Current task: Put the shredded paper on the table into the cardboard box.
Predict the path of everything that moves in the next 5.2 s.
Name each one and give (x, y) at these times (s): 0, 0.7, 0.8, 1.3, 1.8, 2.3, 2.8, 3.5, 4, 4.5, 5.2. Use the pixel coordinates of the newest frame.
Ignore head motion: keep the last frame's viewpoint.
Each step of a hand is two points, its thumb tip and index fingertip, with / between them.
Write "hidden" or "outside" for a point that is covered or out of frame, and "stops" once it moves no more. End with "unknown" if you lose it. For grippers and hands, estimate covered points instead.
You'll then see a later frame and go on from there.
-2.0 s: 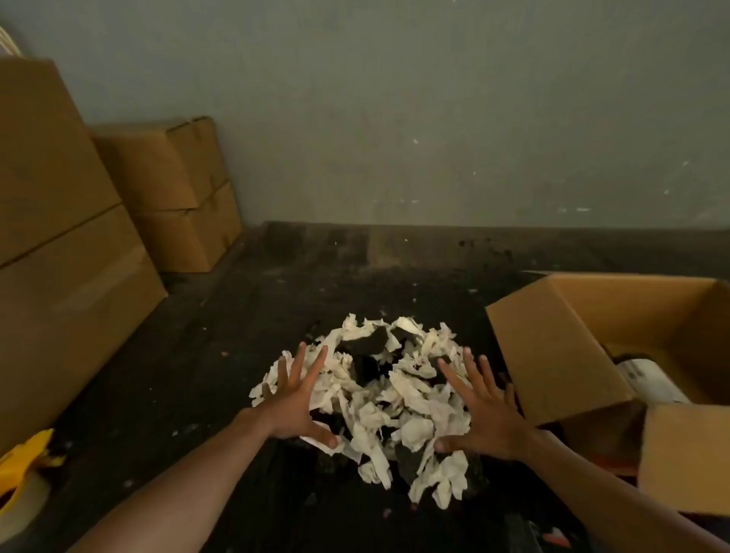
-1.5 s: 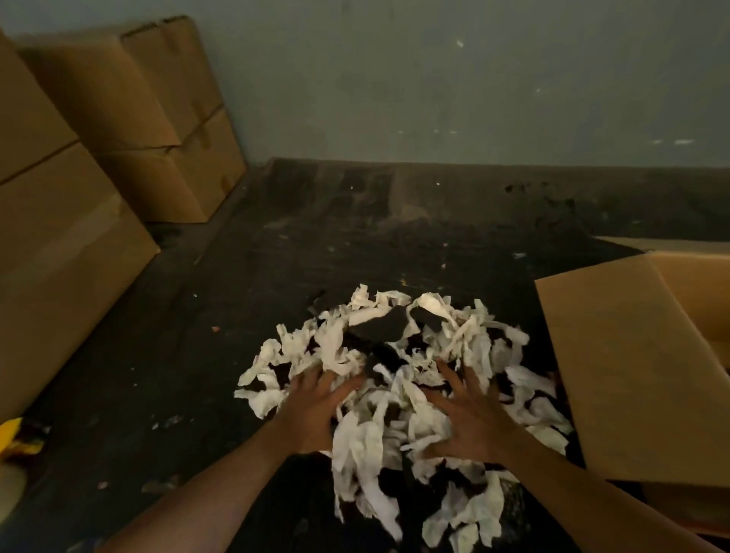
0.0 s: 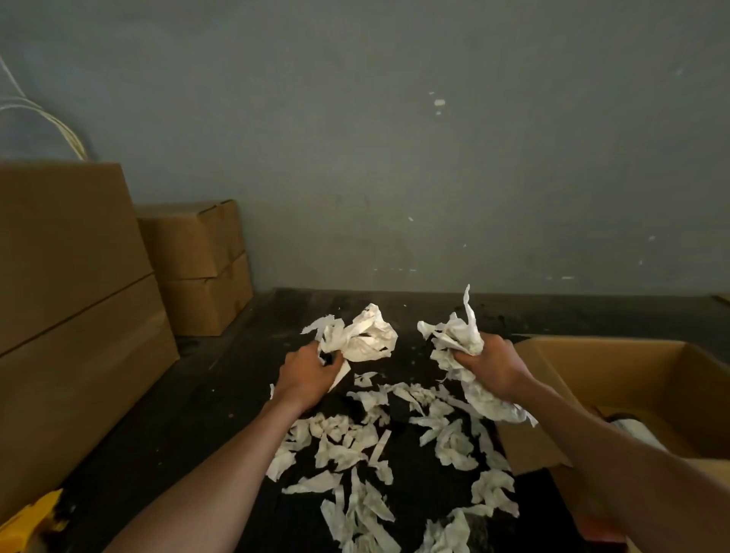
shredded white and black paper: (367, 336) (590, 318) (616, 322) (651, 389) (620, 431) (612, 419) (612, 416) (588, 422) (579, 472) (592, 463) (591, 449)
left hand: (343, 350)/(337, 355) (573, 328)/(560, 336) (601, 330)/(588, 340) (666, 388)/(592, 387) (614, 455)/(598, 453) (647, 464)/(628, 467) (630, 431)/(624, 438) (645, 471)/(632, 476) (616, 417)/(588, 415) (586, 404)/(574, 385) (618, 399)/(612, 391)
right hand: (451, 353)/(456, 352) (656, 342)/(658, 348) (672, 344)/(671, 350) (660, 392)/(646, 383) (675, 437)/(659, 435) (716, 473)/(700, 477) (696, 439)/(683, 442) (704, 463)/(680, 462) (633, 426)/(612, 405) (698, 454)/(671, 444) (674, 397)/(655, 395)

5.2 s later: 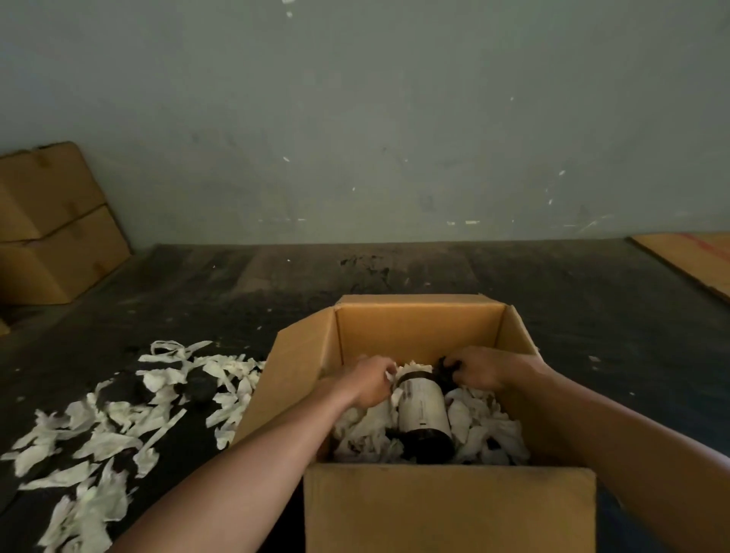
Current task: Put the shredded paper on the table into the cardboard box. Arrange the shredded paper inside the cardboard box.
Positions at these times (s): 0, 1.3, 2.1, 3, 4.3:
shredded white and black paper: (374, 428) (87, 464) (110, 428) (89, 422) (114, 409)
left hand: (386, 380)/(396, 367) outside outside outside/(83, 450) (68, 447)/(92, 443)
right hand: (452, 374)/(446, 370) outside/(208, 522) (194, 401)/(232, 381) (119, 396)/(142, 340) (134, 367)/(161, 357)

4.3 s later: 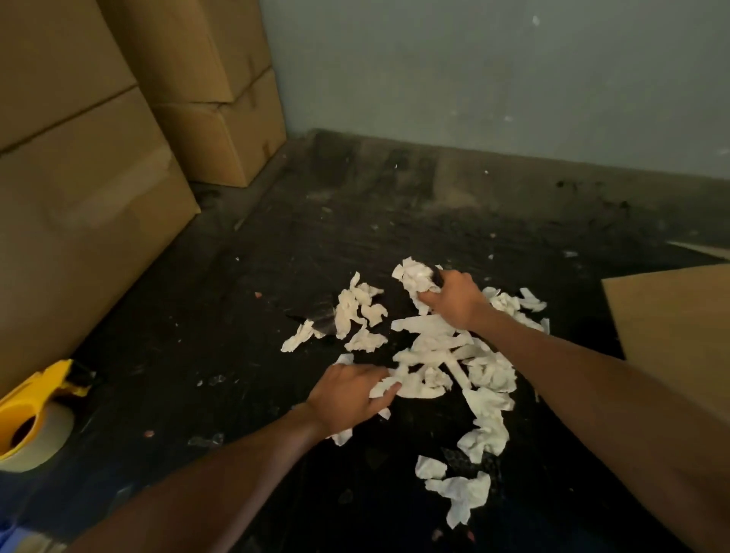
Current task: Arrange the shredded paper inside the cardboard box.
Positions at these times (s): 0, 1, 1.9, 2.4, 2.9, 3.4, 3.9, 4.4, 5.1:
shredded white and black paper: (422, 342) outside outside outside outside outside outside outside outside
left hand: (400, 382)/(391, 372) (469, 316)/(438, 293) outside outside outside outside outside outside outside
right hand: (418, 292)/(433, 283) outside outside outside outside outside outside outside outside

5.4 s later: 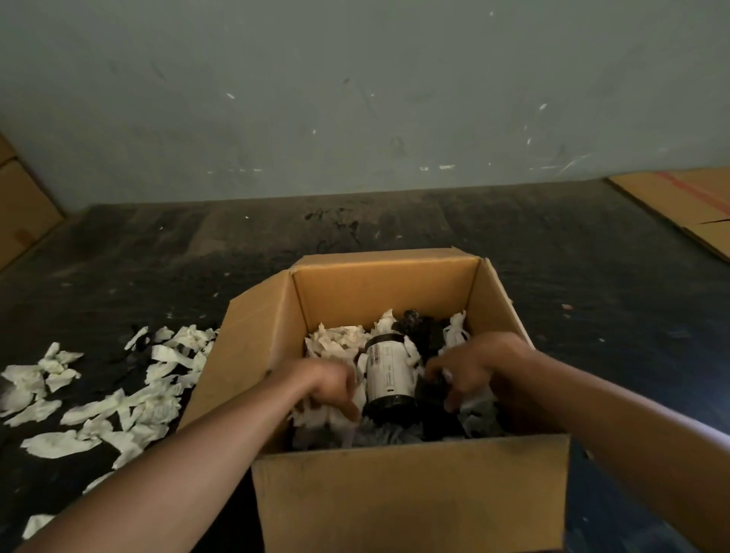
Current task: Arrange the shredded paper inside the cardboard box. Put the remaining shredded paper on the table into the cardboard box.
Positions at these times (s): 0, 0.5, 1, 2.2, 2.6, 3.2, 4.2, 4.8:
shredded white and black paper: (348, 365) (346, 358) (333, 402) (44, 447) (27, 413) (70, 397) (14, 436) (25, 432)
left hand: (358, 416)/(348, 398) (375, 424)/(365, 420) (351, 373)/(360, 373) outside outside outside (23, 459)/(40, 436) (18, 424)/(26, 414)
right hand: (447, 406)/(423, 378) (461, 432)/(442, 423) (408, 362)/(404, 364) outside/(124, 499) (11, 518)/(62, 429) (174, 317)/(211, 302) (65, 452)/(74, 428) (75, 436)/(88, 412)

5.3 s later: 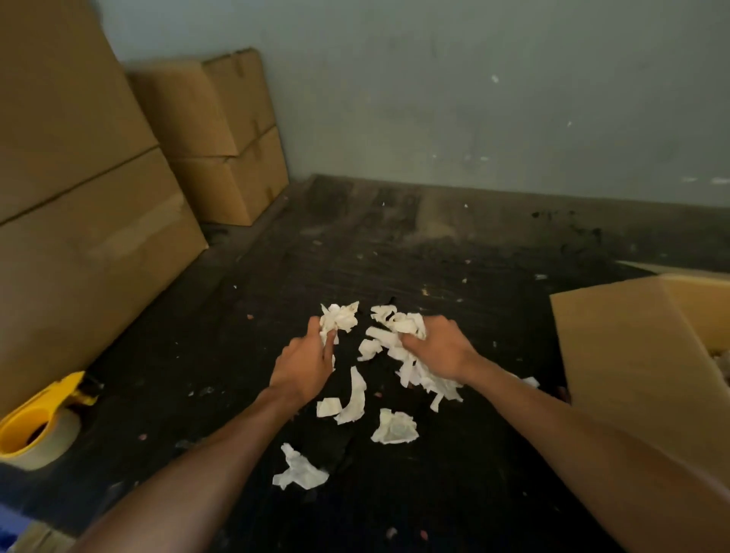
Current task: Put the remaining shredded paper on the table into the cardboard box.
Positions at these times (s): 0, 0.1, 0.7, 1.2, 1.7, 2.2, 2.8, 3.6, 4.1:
shredded white and black paper: (399, 342) (411, 332) outside outside outside outside outside outside outside
left hand: (334, 331)/(322, 323) (341, 320)/(328, 312) (504, 380)/(461, 338) outside outside/(721, 309) outside/(728, 353) outside outside outside
right hand: (400, 334)/(412, 346) (417, 318)/(426, 331) outside outside outside outside outside outside outside

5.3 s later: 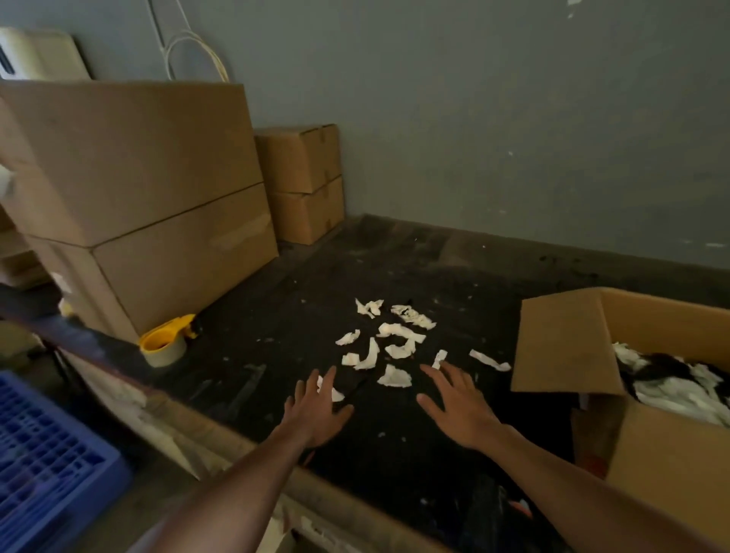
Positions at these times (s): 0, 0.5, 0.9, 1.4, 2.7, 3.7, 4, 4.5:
shredded white and black paper: (394, 339) (394, 339) (385, 336) (385, 323) (365, 331) (391, 308) (371, 347) (370, 357)
left hand: (353, 406)/(332, 362) (353, 426)/(320, 372) (371, 381)/(348, 338) (405, 379)/(401, 331) (378, 355)/(358, 321) (347, 312)/(351, 304) (367, 327)/(377, 308) (366, 328)/(362, 330)
right hand: (418, 395)/(423, 362) (449, 381)/(490, 359) (420, 341)/(446, 332) (406, 290)/(413, 285) (369, 342)/(363, 321) (396, 315)/(398, 312) (375, 366)/(378, 356) (369, 362)/(377, 354)

